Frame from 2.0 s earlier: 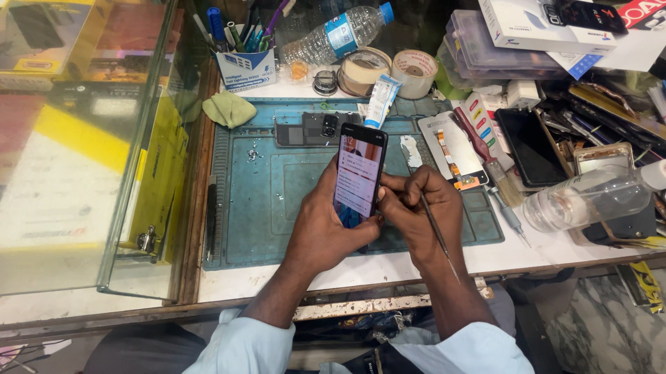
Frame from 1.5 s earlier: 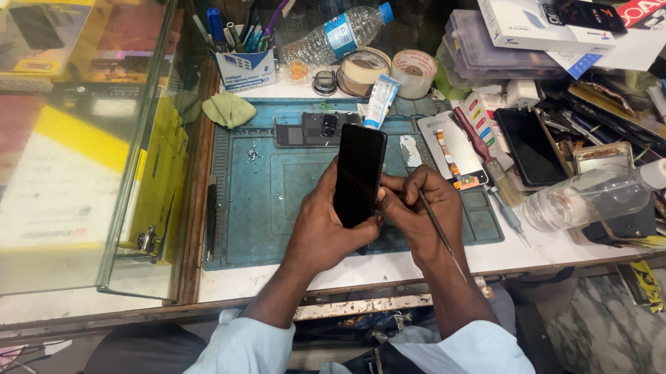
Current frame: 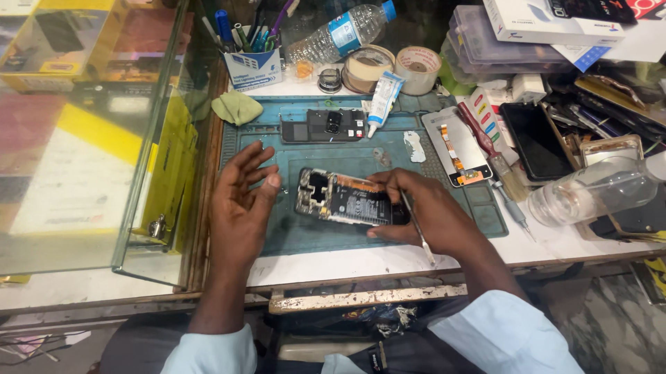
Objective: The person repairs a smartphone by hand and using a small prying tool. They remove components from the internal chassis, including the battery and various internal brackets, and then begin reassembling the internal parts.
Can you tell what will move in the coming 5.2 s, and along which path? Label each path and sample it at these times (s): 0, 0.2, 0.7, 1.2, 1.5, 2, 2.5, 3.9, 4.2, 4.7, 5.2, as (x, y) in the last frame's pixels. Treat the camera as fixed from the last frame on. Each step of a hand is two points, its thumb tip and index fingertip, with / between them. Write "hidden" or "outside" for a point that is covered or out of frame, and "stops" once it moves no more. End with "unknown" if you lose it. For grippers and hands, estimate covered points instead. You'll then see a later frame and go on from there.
thin metal prying tool: (415, 223) (405, 213) (400, 214) (418, 213) (416, 215) (423, 216) (428, 225) (411, 220) (411, 220) (406, 221) (404, 222)
left hand: (278, 176)/(257, 142) (263, 179)/(259, 156) (260, 179)/(261, 160) (280, 191)/(278, 189) (271, 179)/(269, 180) (276, 150)/(274, 137) (333, 155)/(332, 151) (318, 187)/(318, 180) (317, 191)/(312, 184) (315, 191)/(310, 184) (313, 194)/(305, 188)
right hand: (371, 236)/(402, 202) (371, 240)/(396, 204) (366, 241)/(385, 208) (380, 209)/(403, 202) (382, 205)/(401, 202) (389, 203)/(407, 204) (401, 199)/(404, 194) (371, 210)/(369, 198) (370, 209)/(369, 200) (366, 209)/(365, 200) (365, 211)/(364, 202)

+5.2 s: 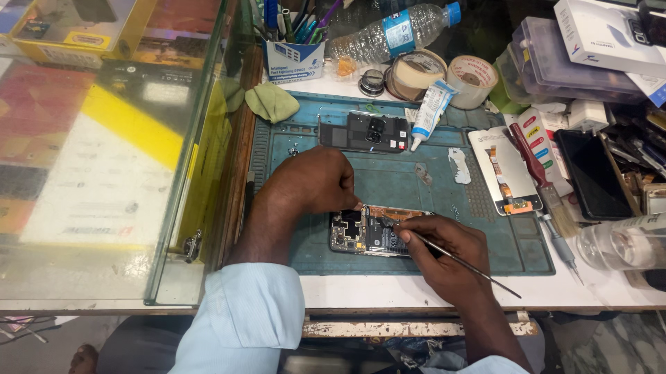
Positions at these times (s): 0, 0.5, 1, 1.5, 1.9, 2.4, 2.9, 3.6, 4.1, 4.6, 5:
left hand: (348, 210)/(339, 202) (357, 216)/(340, 202) (357, 223)/(341, 204) (355, 227)/(340, 206) (353, 214)/(338, 200) (327, 224)/(331, 199) (328, 227)/(334, 200) (334, 219)/(330, 201) (341, 216)/(335, 202) (359, 215)/(345, 201) (359, 218)/(344, 203)

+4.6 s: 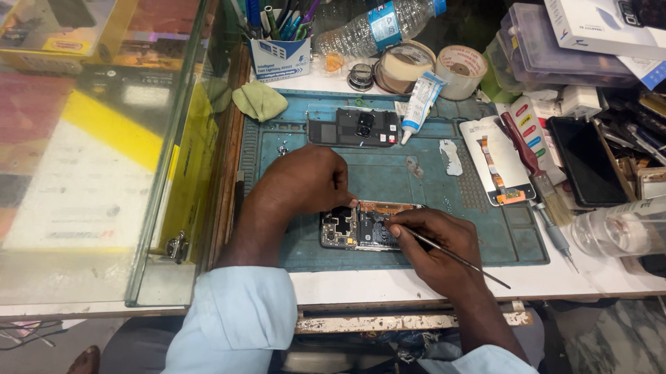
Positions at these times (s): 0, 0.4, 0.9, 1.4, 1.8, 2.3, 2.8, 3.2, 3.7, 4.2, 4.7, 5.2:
thin metal prying tool: (441, 249) (440, 248) (443, 250) (466, 238) (534, 225) (485, 193) (477, 180) stops
left hand: (349, 209)/(335, 196) (349, 213)/(333, 199) (349, 199)/(346, 194) (359, 200)/(353, 192) (368, 202)/(359, 190) (364, 201)/(359, 190) (365, 201)/(360, 190) (368, 197)/(363, 189) (370, 198)/(366, 191) (368, 191)/(366, 185) stops
right hand: (394, 232)/(393, 221) (393, 232)/(394, 222) (397, 229)/(396, 220) (438, 212)/(441, 201) (517, 205)/(506, 212) (499, 221)/(508, 205) (490, 223)/(489, 206) (490, 224)/(487, 212) (488, 223)/(487, 213) (486, 226)/(486, 217) (495, 230)/(488, 216) (488, 240)/(485, 231)

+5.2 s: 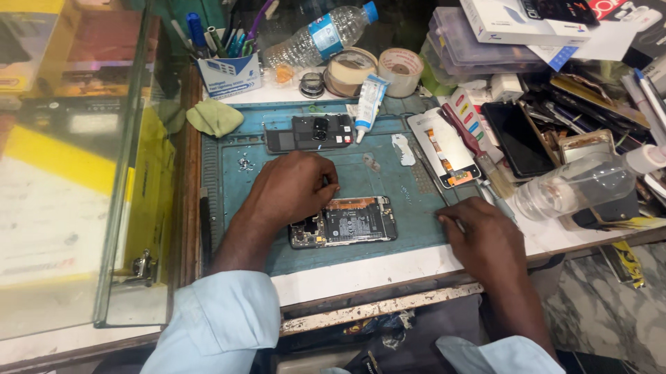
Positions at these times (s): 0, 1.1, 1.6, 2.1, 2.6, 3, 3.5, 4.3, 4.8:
thin metal prying tool: (428, 168) (428, 166) (448, 169) (483, 184) (480, 184) (479, 182) (475, 184) (448, 192) (444, 195)
left hand: (329, 192)/(328, 187) (332, 191)/(331, 185) (333, 190)/(331, 185) (341, 205)/(337, 193) (368, 257)/(379, 188) (370, 267)/(381, 196) (371, 265)/(378, 198) (368, 251)/(378, 199) (369, 252)/(378, 198)
right hand: (443, 219)/(439, 212) (445, 198)/(455, 194) (458, 192)/(459, 186) (458, 188)/(463, 179) (454, 187)/(459, 180) (452, 186)/(457, 178) (440, 190)/(455, 177) (417, 209)/(428, 195) (413, 212)/(425, 197)

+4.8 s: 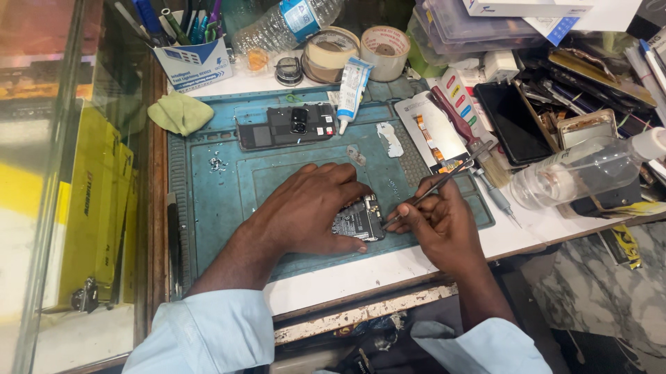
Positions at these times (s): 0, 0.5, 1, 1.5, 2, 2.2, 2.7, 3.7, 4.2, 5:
thin metal prying tool: (437, 187) (435, 187) (437, 186) (437, 186) (436, 187) (435, 186) (435, 188) (431, 190) (432, 190) (432, 208)
left hand: (356, 254)/(366, 194) (356, 253)/(366, 196) (355, 253)/(365, 195) (354, 252)/(364, 195) (354, 253)/(365, 195) (355, 253)/(366, 195) (353, 253)/(363, 196) (353, 253)/(363, 195) (353, 253)/(363, 195) (353, 237)/(363, 194)
right hand: (404, 207)/(417, 190) (404, 208)/(416, 192) (404, 210)/(416, 193) (404, 203)/(409, 195) (400, 208)/(407, 197) (400, 208)/(407, 197) (398, 211)/(406, 200) (397, 213)/(405, 204) (396, 217)/(405, 208) (390, 233)/(395, 226)

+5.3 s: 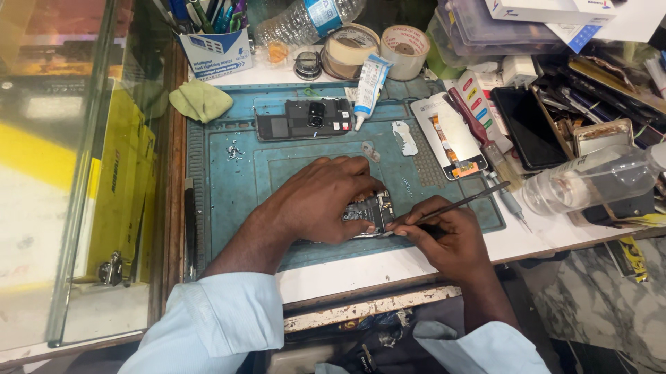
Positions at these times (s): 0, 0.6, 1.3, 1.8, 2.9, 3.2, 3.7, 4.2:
thin metal prying tool: (448, 208) (446, 206) (444, 204) (462, 200) (459, 187) stops
left hand: (365, 229)/(379, 191) (365, 228)/(378, 190) (367, 227)/(379, 190) (368, 242)/(381, 191) stops
right hand: (404, 231)/(411, 222) (404, 229)/(410, 221) (404, 227)/(412, 218) (417, 218)/(429, 209) (418, 205)/(429, 198) stops

